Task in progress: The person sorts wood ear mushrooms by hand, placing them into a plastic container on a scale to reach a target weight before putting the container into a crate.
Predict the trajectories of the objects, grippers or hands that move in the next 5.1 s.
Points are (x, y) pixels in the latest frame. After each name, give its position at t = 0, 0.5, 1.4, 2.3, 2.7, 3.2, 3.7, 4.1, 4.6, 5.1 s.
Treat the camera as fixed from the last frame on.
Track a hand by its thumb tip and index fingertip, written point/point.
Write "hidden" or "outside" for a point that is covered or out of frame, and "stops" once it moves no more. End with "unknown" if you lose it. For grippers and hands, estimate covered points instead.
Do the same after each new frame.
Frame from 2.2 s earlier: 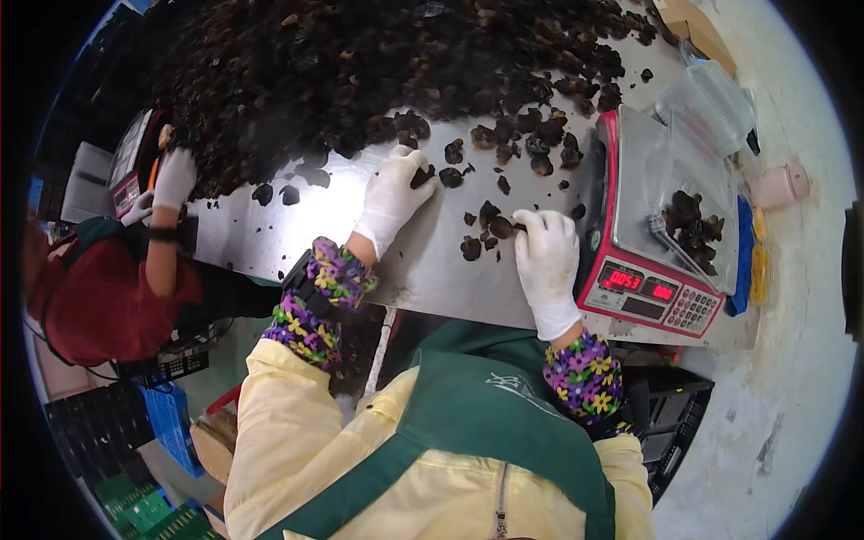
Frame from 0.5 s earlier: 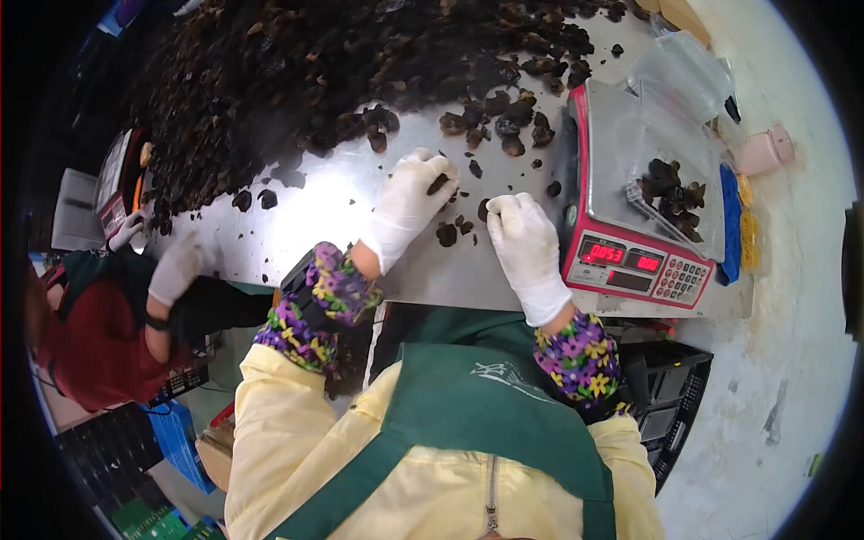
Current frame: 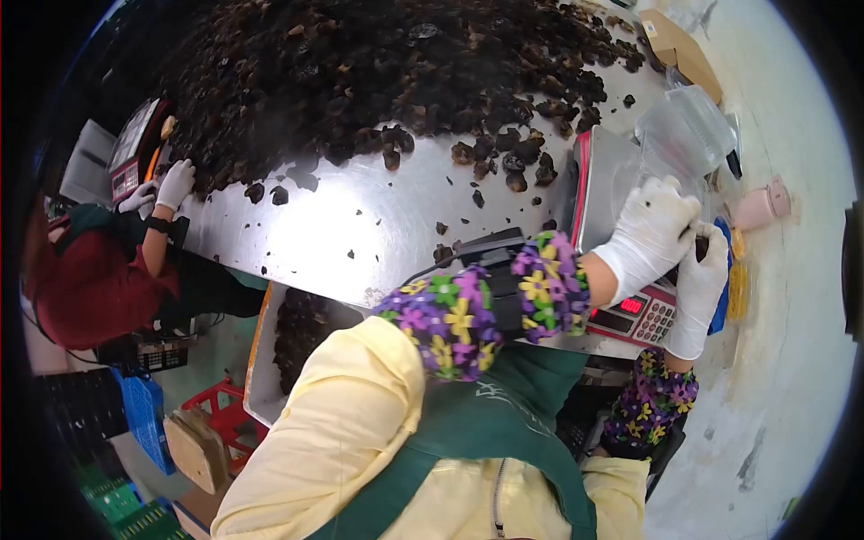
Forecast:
left hand: (689, 230)/(686, 220) (524, 137)/(525, 122) (463, 153)/(458, 152) (477, 146)/(480, 136) (665, 220)/(671, 195) (525, 153)/(526, 138) (529, 126)/(530, 111) (515, 243)/(531, 216) (547, 164)/(555, 157) (553, 178)/(554, 172)
right hand: (687, 237)/(696, 224) (690, 240)/(704, 224) (465, 262)/(467, 254) (660, 280)/(665, 263) (681, 281)/(685, 266) (529, 309)/(532, 295) (483, 291)/(482, 278) stops

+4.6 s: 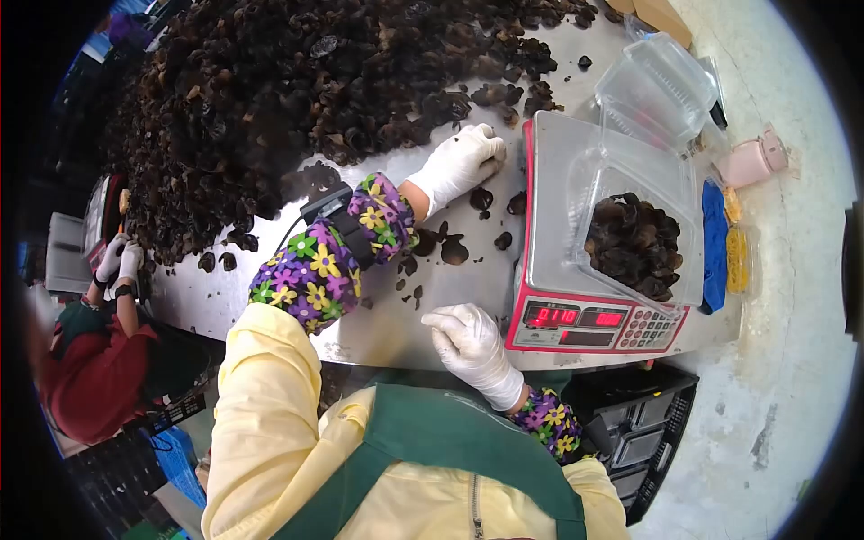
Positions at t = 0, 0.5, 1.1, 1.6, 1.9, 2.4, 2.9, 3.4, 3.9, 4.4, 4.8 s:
wood ear mushroom scraps: hidden hidden hidden hidden hidden hidden hidden (411, 286) (397, 282) (439, 298) hidden
left hand: (493, 165)/(501, 154) (498, 184)/(500, 175) (654, 241)/(685, 226) (423, 220)/(427, 207) (452, 261)/(455, 249) (432, 222)/(427, 175) (512, 225)/(520, 189) (394, 290)/(402, 232) (404, 335)/(371, 258) (463, 313)/(465, 256) (355, 285)/(349, 283)
right hand: (434, 330)/(429, 320) (435, 329)/(430, 321) (436, 332)/(434, 324) (434, 330)/(433, 322) (434, 329)/(433, 321) (434, 329)/(432, 323) (434, 328)/(433, 320) (449, 326)/(441, 312) (411, 282)/(416, 268) (473, 289)/(482, 288) (680, 252)/(686, 234)

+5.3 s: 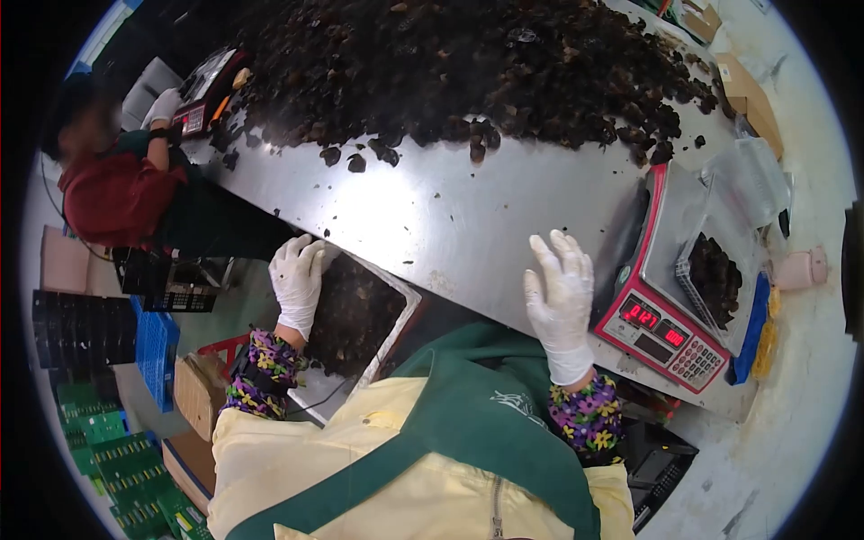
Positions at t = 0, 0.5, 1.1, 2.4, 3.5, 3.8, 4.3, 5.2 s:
left hand: (317, 254)/(314, 243) (541, 63)/(532, 44) (573, 197)/(584, 170) (523, 194)/(522, 187) (529, 173)/(534, 166) (542, 170)/(551, 161) (551, 177)/(558, 168) (562, 201)/(560, 193)
right hand: (530, 274)/(537, 238) (523, 265)/(544, 228) (530, 265)/(547, 232) (544, 291)/(551, 266) (553, 285)/(562, 258) (552, 285)/(558, 261) stops

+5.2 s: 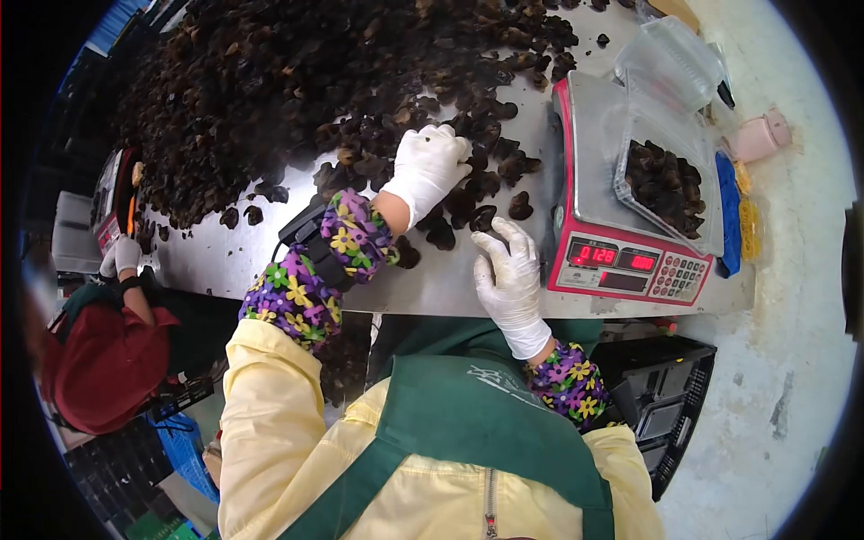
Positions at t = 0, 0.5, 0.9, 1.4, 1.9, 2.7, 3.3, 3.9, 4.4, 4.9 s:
handful of wood ear mushrooms: hidden hidden hidden hidden hidden hidden (426, 262) (412, 262) (346, 210) (343, 219)
handful of wood ear mushrooms: hidden hidden hidden hidden hidden hidden (478, 241) (470, 239) (465, 224) (462, 213)
left hand: (463, 163)/(457, 156) (261, 327)/(248, 321) (309, 266)/(294, 231) (404, 252)/(406, 228) (427, 201)/(427, 191) (418, 250)/(391, 190) (433, 292)/(437, 257) (409, 265)/(410, 246) (317, 186)/(349, 180) (311, 195)/(340, 186)
right hand: (484, 257)/(480, 235) (480, 240)/(477, 206) (452, 243)/(449, 217) (464, 235)/(461, 211) (461, 180)/(458, 162) (441, 242)/(467, 176) (449, 292)/(472, 223) (448, 284)/(441, 219) (451, 211)/(461, 208) (436, 248)/(428, 188)

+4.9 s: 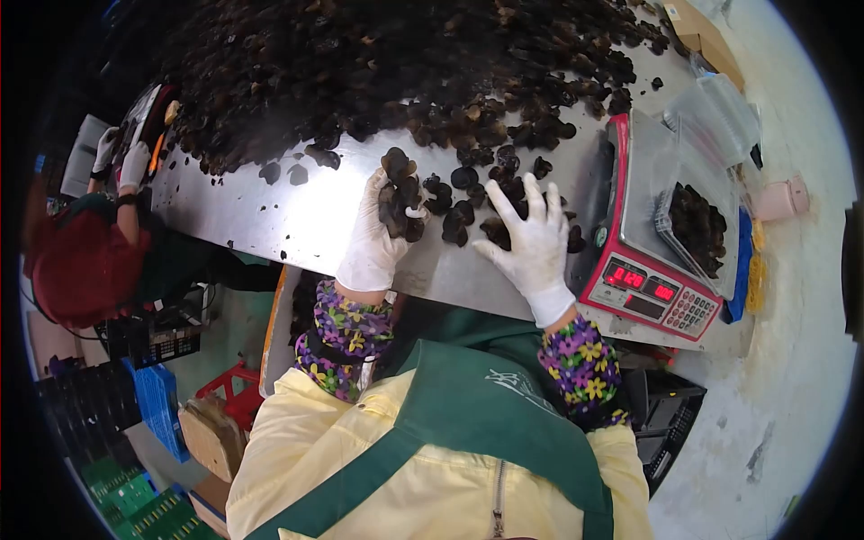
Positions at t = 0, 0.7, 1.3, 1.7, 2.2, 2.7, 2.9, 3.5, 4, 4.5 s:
handful of wood ear mushrooms: (400, 197) (426, 199) (519, 224) (520, 229) (524, 235) (522, 233) (522, 232) (520, 228) hidden hidden
handful of wood ear mushrooms: (510, 216) (573, 192) (680, 211) (694, 221) (694, 221) (694, 221) hidden hidden hidden hidden
left hand: (375, 165)/(403, 164) (402, 170)/(426, 164) (529, 227)/(530, 214) (526, 230)/(531, 217) (527, 247)/(540, 212) (690, 217)/(715, 193) (704, 226)/(720, 218) (559, 153)/(559, 139) (704, 257)/(715, 245) (702, 198)/(706, 190)
right hand: (482, 244)/(492, 185) (611, 172)/(592, 171) (700, 217)/(709, 196) (760, 278)/(763, 266) (768, 243)/(756, 225) (767, 235)/(755, 220) (765, 252)/(755, 239) (758, 268)/(751, 255) (753, 260)/(746, 249) (750, 271)/(744, 259)

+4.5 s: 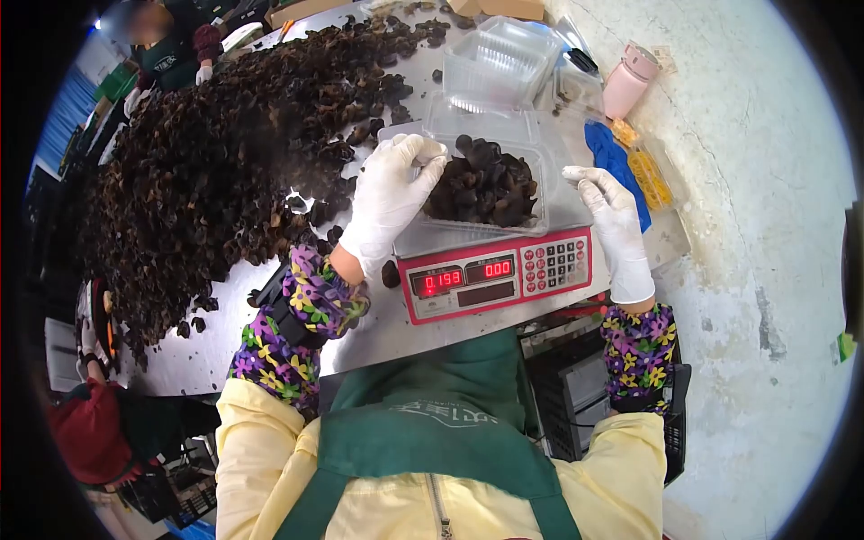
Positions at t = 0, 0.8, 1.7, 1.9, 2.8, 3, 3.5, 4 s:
left hand: (444, 166)/(444, 156) (381, 218)/(380, 223) (343, 256)/(348, 240) (344, 255)/(345, 238) (474, 177)/(482, 152) (470, 164)/(482, 130) (394, 197)/(397, 183) (443, 202)/(440, 185)
right hand: (580, 182)/(567, 175) (581, 188)/(568, 180) (573, 137)/(555, 130) (581, 158)/(566, 150) (577, 169)/(563, 160) (594, 178)/(580, 169) (578, 157)/(562, 152) (572, 152)/(556, 146)

